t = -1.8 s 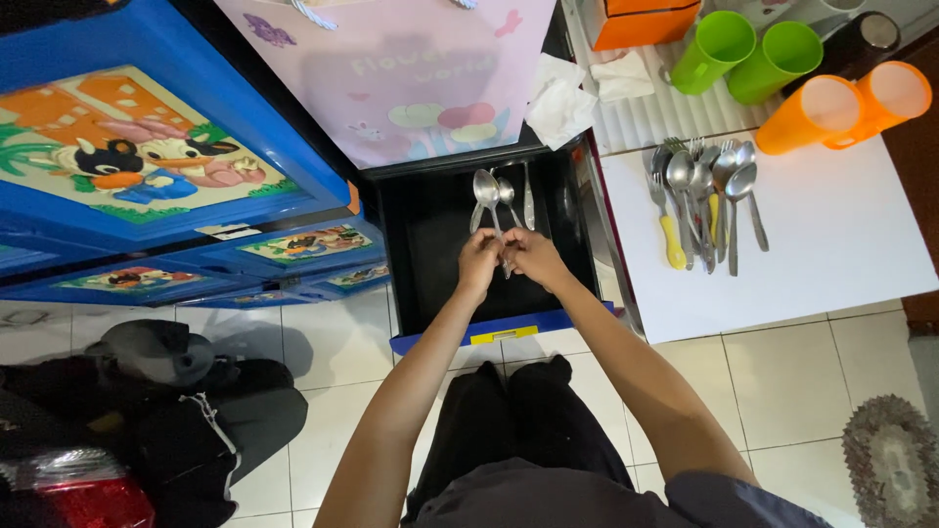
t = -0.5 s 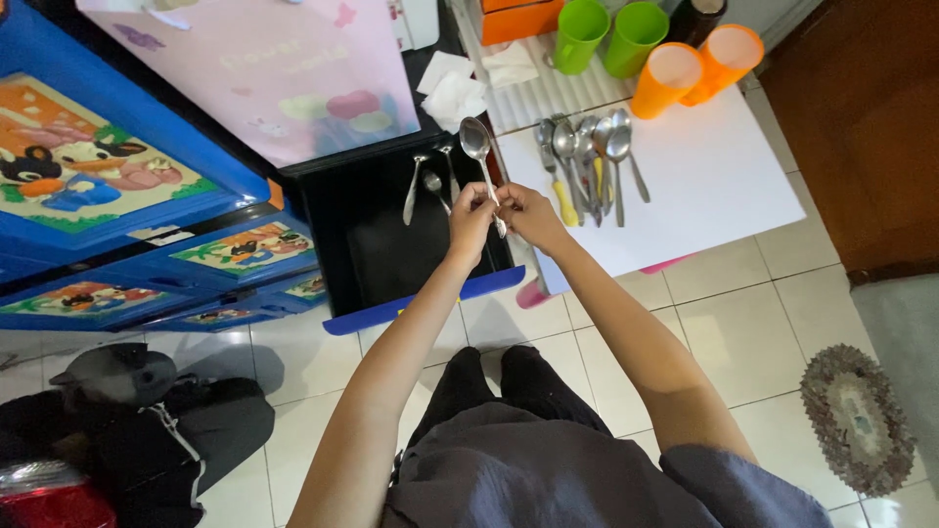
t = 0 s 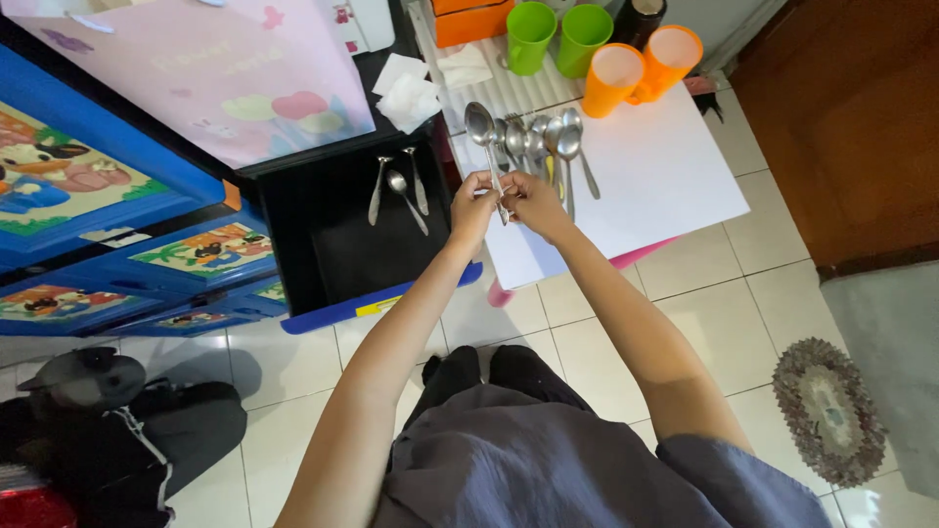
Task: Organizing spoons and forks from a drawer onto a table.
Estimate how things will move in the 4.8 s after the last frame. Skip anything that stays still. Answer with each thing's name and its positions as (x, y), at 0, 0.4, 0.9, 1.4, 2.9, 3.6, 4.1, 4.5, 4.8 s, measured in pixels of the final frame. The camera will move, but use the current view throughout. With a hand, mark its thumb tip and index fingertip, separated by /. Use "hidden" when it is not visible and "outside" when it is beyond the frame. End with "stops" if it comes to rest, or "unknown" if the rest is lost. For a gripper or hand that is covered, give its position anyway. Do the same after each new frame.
large steel tablespoon: (491, 161) (532, 157) (554, 162) (555, 165) hidden hidden hidden hidden hidden
left hand: (495, 196)/(497, 177) (535, 189)/(532, 174) (557, 200)/(551, 181) (557, 200)/(553, 184) (501, 183)/(499, 155) (403, 192)/(397, 167) (346, 218)/(339, 197) (333, 232)/(326, 213) (334, 237)/(328, 221)
right hand: (506, 202)/(496, 191) (545, 198)/(538, 188) (562, 197)/(554, 189) (561, 194)/(556, 184) (524, 167)/(518, 148) (437, 170)/(428, 156) (386, 184)/(378, 177) (386, 197)/(379, 190) (386, 204)/(382, 199)

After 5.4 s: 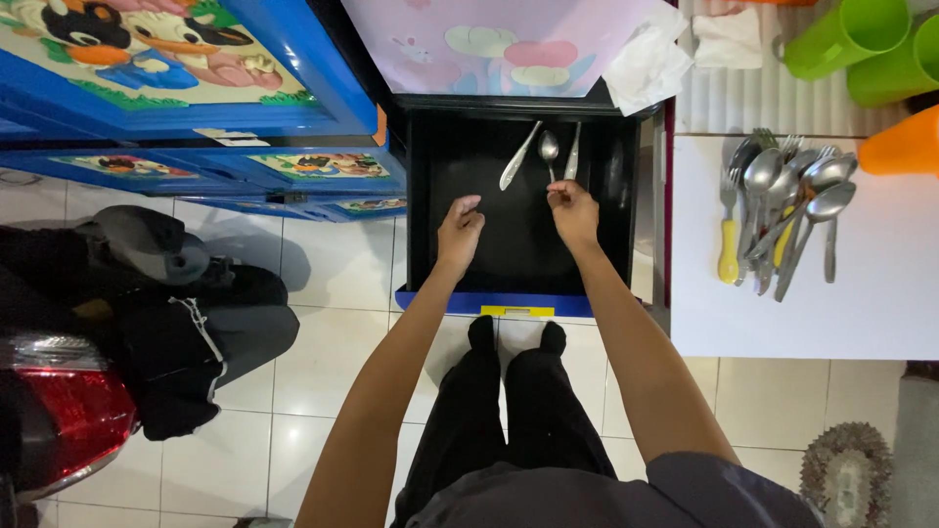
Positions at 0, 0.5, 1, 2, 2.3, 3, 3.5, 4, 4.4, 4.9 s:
large round steel soup spoon: (519, 154) (519, 154) (519, 154) (519, 167) (516, 178) (524, 203) (530, 217) (553, 226) (596, 229) (688, 236)
left hand: (481, 218)/(479, 199) (481, 209)/(479, 192) (478, 200)/(474, 184) (478, 197)/(474, 183) (481, 203)/(480, 190) (508, 221)/(514, 211) (527, 229)/(530, 221) (548, 242)/(551, 237) (594, 253)/(594, 246) (678, 268)/(681, 257)
right hand: (553, 197)/(547, 191) (538, 195)/(537, 191) (523, 178)/(528, 172) (516, 186)/(518, 186) (513, 196)/(516, 190) (531, 221)/(526, 212) (544, 243)/(533, 235) (566, 260)/(558, 251) (608, 273)/(601, 264) (690, 290)/(682, 274)

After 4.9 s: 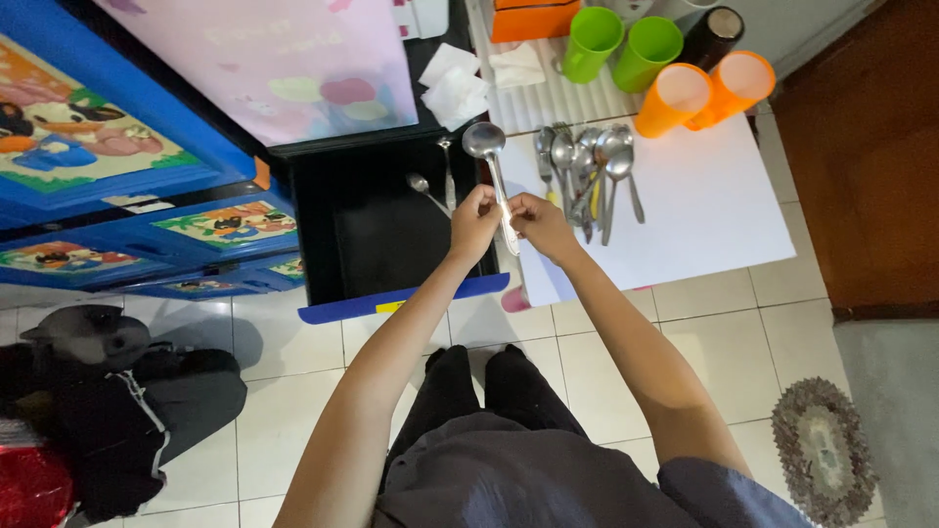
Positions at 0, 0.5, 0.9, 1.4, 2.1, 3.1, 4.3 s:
large round steel soup spoon: (497, 185) (551, 175) (585, 172) (597, 176) (596, 178) (586, 155) (586, 155)
left hand: (500, 210)/(502, 203) (554, 204)/(555, 188) (589, 206)/(589, 184) (601, 207)/(604, 185) (603, 209)/(605, 189) (562, 192)/(568, 165) (423, 185)/(409, 157)
right hand: (514, 224)/(505, 214) (571, 214)/(563, 203) (603, 207)/(596, 197) (613, 205)/(608, 194) (608, 207)/(603, 192) (601, 182)/(596, 162) (453, 159)/(449, 148)

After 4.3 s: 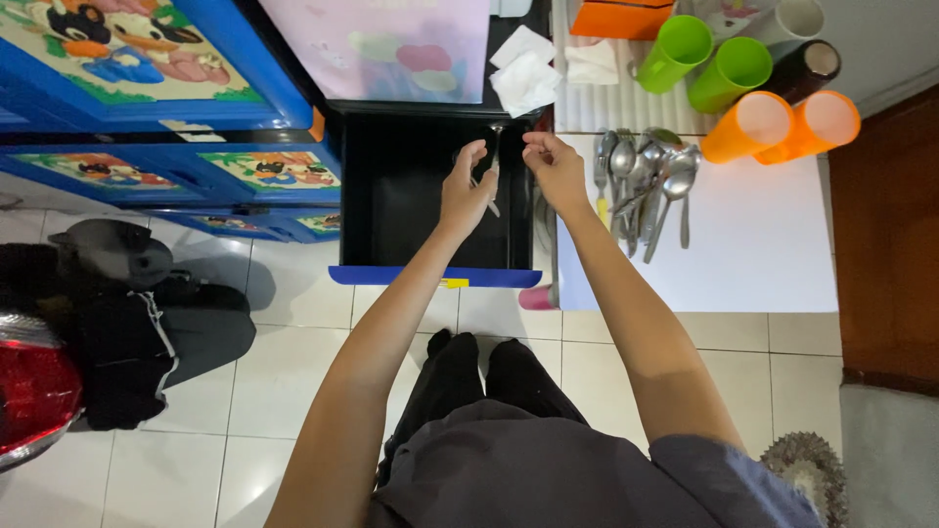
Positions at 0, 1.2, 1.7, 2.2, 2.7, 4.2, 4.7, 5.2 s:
oval steel spoon: (489, 201) (489, 201) (489, 201) (489, 201) (476, 182) (456, 206) (460, 197) (473, 190)
left hand: (493, 174)/(484, 142) (425, 202)/(418, 179) (427, 203)/(420, 184) (430, 201)/(422, 186) (429, 202)/(422, 187) (441, 207)/(446, 205) (455, 199)/(460, 198) (471, 192)/(475, 190)
right hand: (527, 153)/(525, 140) (481, 195)/(479, 191) (478, 197)/(478, 194) (481, 189)/(481, 188) (479, 191)/(484, 191) (455, 211)/(458, 205) (461, 205)/(461, 199) (477, 206)/(475, 192)

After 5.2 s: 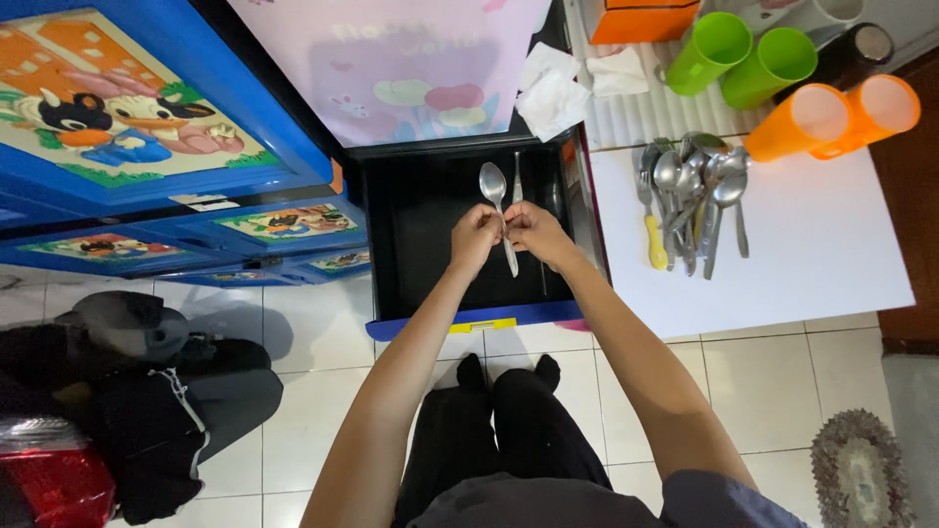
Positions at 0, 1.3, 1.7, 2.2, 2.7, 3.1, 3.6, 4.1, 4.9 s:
oval steel spoon: (502, 219) (620, 206) (669, 205) (697, 194) (694, 194) (690, 197) (682, 206) stops
left hand: (500, 222)/(504, 219) (626, 221)/(624, 213) (684, 219)/(680, 210) (712, 228)/(712, 202) (721, 233)/(718, 208) (716, 234)/(711, 208) (716, 238)/(706, 210) (702, 234)/(704, 202) (591, 221)/(592, 193)
right hand: (508, 236)/(504, 220) (640, 244)/(640, 227) (695, 246)/(690, 231) (722, 232)/(719, 220) (713, 226)/(708, 212) (716, 227)/(710, 214) (721, 230)/(716, 215) (731, 216)/(726, 202) (648, 204)/(640, 190)

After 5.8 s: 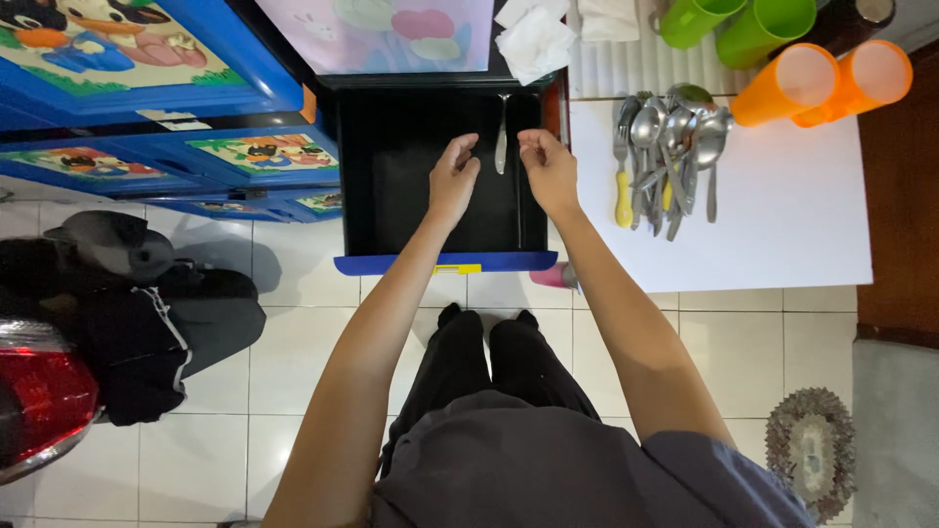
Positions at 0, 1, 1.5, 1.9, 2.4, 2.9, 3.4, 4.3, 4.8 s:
small round steel soup spoon: (502, 136) (502, 136) (502, 136) (502, 136) (507, 131) (497, 140) (488, 171) (499, 174) (514, 171)
left hand: (476, 162)/(477, 135) (458, 168)/(459, 148) (461, 164)/(460, 147) (457, 162)/(457, 147) (449, 164)/(449, 149) (457, 165)/(457, 151) (478, 177)/(480, 171) (497, 185)/(498, 174) (509, 189)/(512, 178)
right hand: (526, 149)/(520, 139) (507, 163)/(508, 153) (502, 159)/(513, 145) (500, 154)/(516, 132) (500, 154)/(516, 124) (501, 172)/(505, 154) (487, 192)/(490, 175) (501, 203)/(502, 182) (520, 212)/(512, 191)

